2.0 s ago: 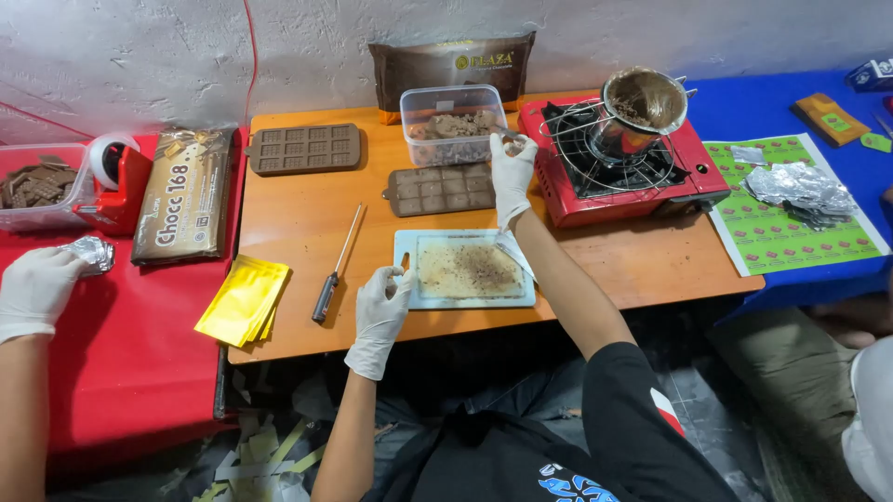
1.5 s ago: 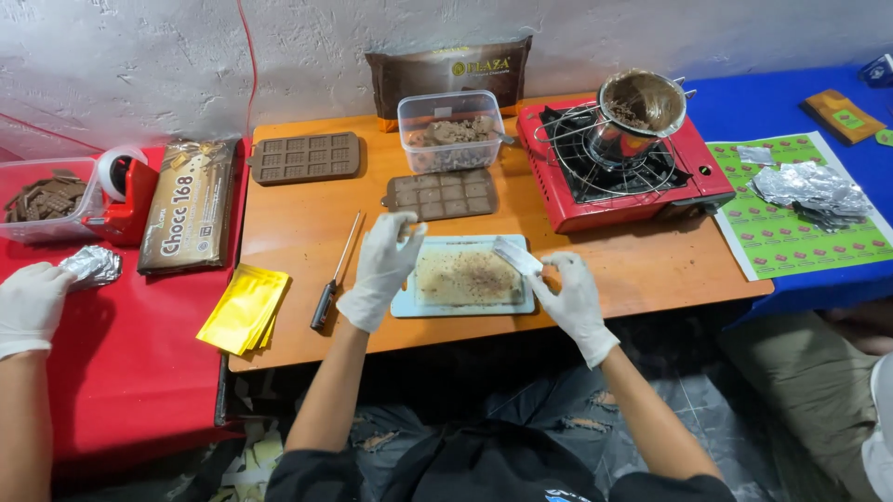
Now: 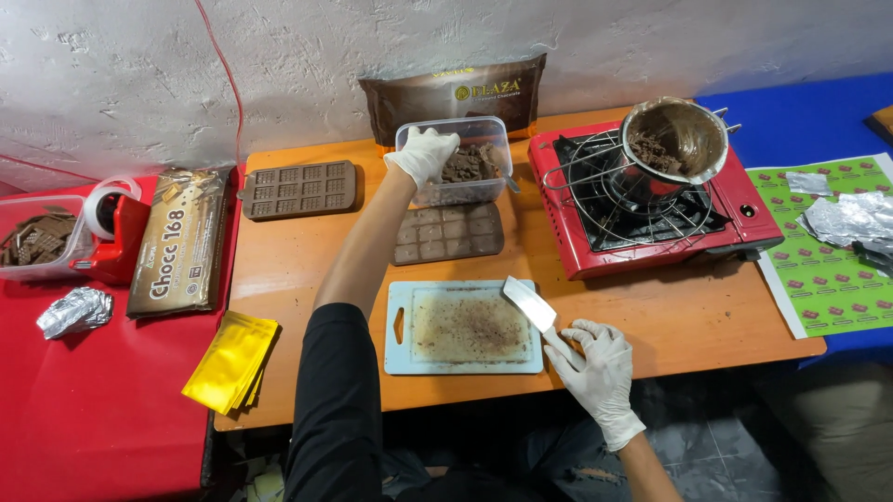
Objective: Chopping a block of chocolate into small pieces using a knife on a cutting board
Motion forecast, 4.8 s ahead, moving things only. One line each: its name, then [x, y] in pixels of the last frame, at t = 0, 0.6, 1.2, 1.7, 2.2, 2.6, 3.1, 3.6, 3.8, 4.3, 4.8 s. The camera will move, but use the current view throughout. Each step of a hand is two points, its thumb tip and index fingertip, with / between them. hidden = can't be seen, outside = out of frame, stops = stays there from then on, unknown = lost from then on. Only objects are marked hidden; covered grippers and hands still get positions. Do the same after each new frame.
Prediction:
small cleaver knife: [539, 314] [540, 311] [541, 316] [541, 321] [541, 321] [541, 320] [548, 327] [531, 328] [518, 335] [503, 340] [499, 343]
block of chocolate: [462, 163] [455, 154] [453, 184] [458, 327] [452, 334] [453, 336] [453, 338] [460, 329] stops
left hand: [433, 179]/[447, 155] [433, 167]/[429, 132] [444, 222]/[433, 180] [443, 365]/[440, 326] [441, 368]/[432, 323] [442, 372]/[430, 338] [434, 368]/[435, 321] [464, 364]/[441, 315] [476, 365]/[448, 321] [461, 356]/[449, 321] [461, 351]/[442, 337]
right hand: [548, 349]/[567, 333] [552, 345]/[566, 335] [552, 350]/[567, 342] [550, 352]/[565, 346] [550, 354]/[566, 347] [547, 353]/[558, 339] [561, 346]/[564, 334] [546, 355]/[548, 330] [535, 365]/[529, 332] [516, 376]/[517, 354] [516, 379]/[519, 359]

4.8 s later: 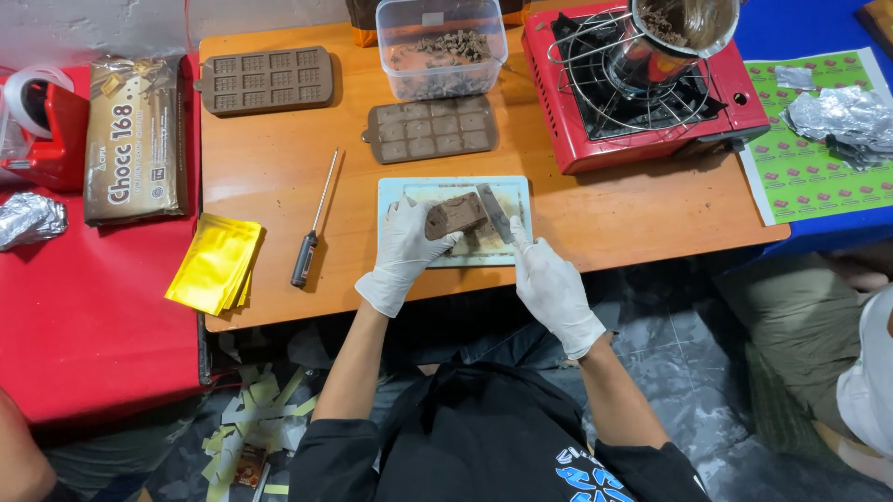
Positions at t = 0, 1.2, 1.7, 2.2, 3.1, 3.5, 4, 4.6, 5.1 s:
small cleaver knife: [498, 220] [488, 209] [485, 201] [481, 196] [489, 209] [480, 196] [491, 216] [486, 202] [506, 224]
left hand: [457, 236]/[437, 224] [457, 236]/[443, 208] [455, 238]/[441, 206] [456, 237]/[439, 205] [452, 238]/[441, 205] [452, 238]/[440, 207] [456, 236]/[441, 207] [455, 236]/[441, 206] [454, 241]/[438, 220]
right hand: [515, 254]/[517, 237] [518, 252]/[500, 213] [515, 244]/[492, 206] [504, 234]/[489, 194] [497, 239]/[515, 251] [485, 221]/[504, 234] [498, 245]/[517, 258] [492, 227]/[506, 238] [515, 246]/[525, 253]

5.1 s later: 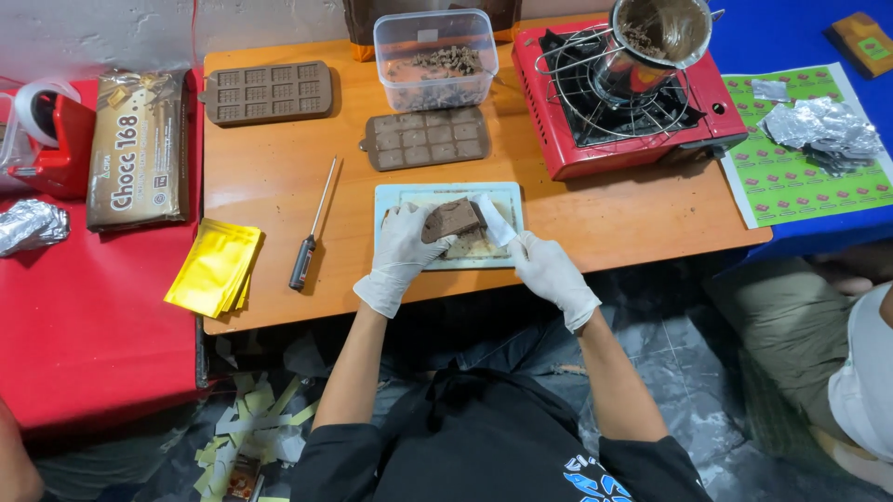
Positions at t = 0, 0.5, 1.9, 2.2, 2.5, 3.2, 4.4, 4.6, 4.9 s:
small cleaver knife: [500, 227] [493, 215] [485, 221] [481, 214] [478, 209] [490, 220] [479, 212] stops
right hand: [508, 248]/[518, 256] [504, 241]/[517, 230] [493, 252]/[507, 255] [489, 245]/[503, 248] [485, 239]/[500, 246] [497, 243]/[509, 234] [493, 243]/[506, 253] stops

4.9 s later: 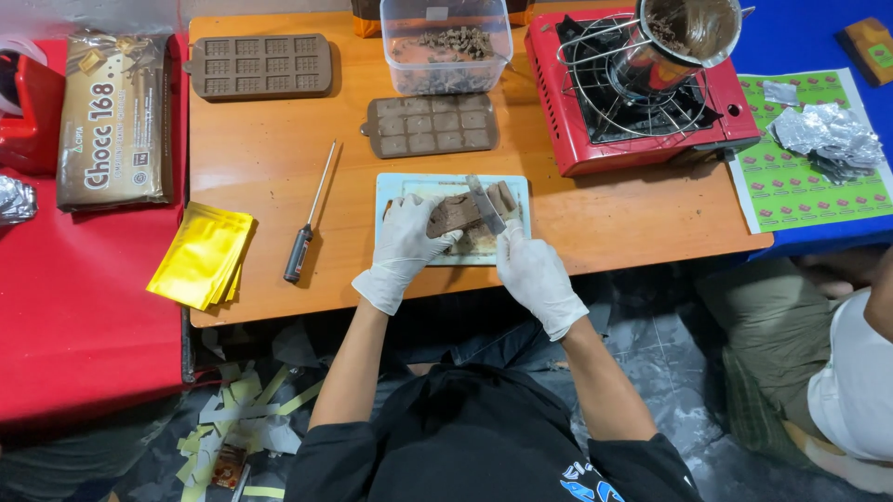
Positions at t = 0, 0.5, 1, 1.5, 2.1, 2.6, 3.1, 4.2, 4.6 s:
right hand: [497, 241]/[512, 257] [494, 241]/[511, 251] [493, 234]/[507, 231] [487, 227]/[502, 225] [489, 235]/[503, 237] [496, 240]/[508, 242] [501, 238]/[512, 240] [497, 251]/[513, 259] [496, 249]/[510, 259]

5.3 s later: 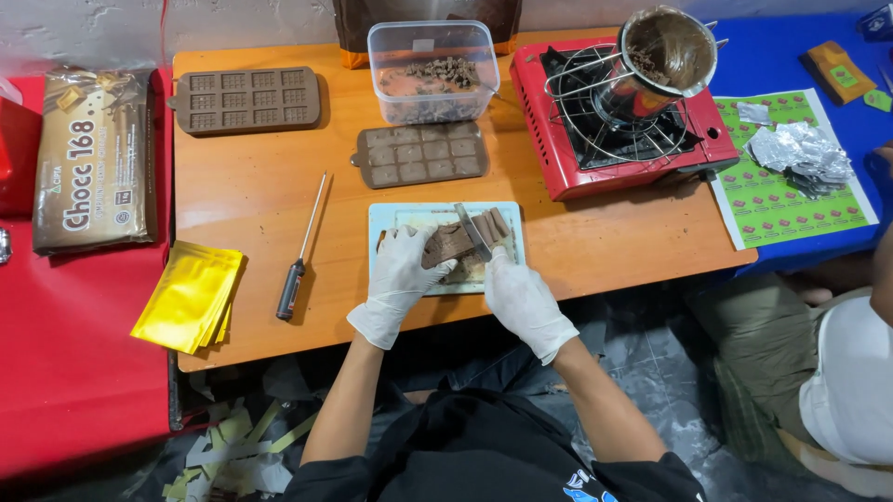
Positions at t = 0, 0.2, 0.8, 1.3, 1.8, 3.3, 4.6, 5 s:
small cleaver knife: [476, 236] [472, 232] [472, 226] [479, 237] [479, 242] [506, 227] [481, 244] [478, 243]
right hand: [488, 274]/[499, 268] [488, 265]/[497, 255] [476, 254]/[487, 236] [487, 271]/[496, 258] [495, 279]/[503, 269] [515, 256]/[523, 245] [492, 275]/[504, 280] [489, 274]/[504, 283]

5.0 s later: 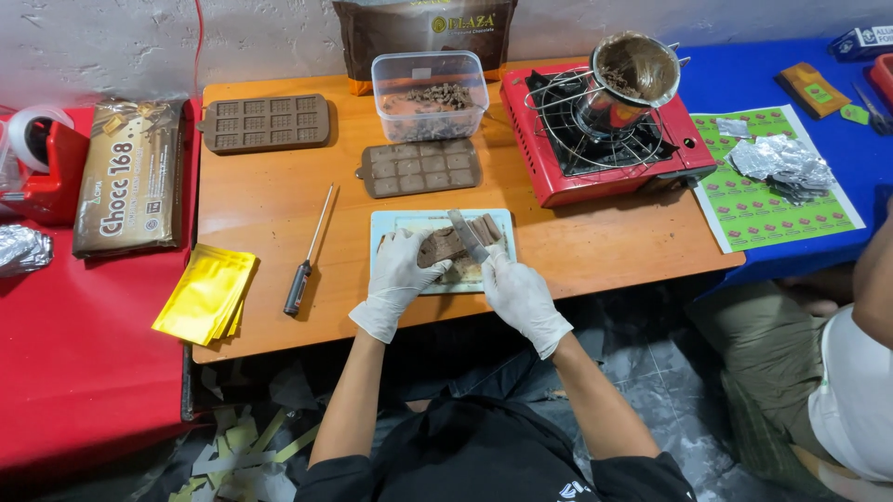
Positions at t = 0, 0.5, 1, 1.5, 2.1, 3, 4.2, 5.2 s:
small cleaver knife: [470, 240] [467, 240] [466, 235] [457, 226] [476, 227] [470, 238] [463, 231] [480, 245]
right hand: [481, 267]/[496, 279] [477, 273]/[489, 272] [480, 271]/[485, 251] [465, 249]/[473, 231] [485, 246]/[494, 239] [478, 261]/[490, 261] [470, 255]/[480, 253] [488, 265]/[495, 257]

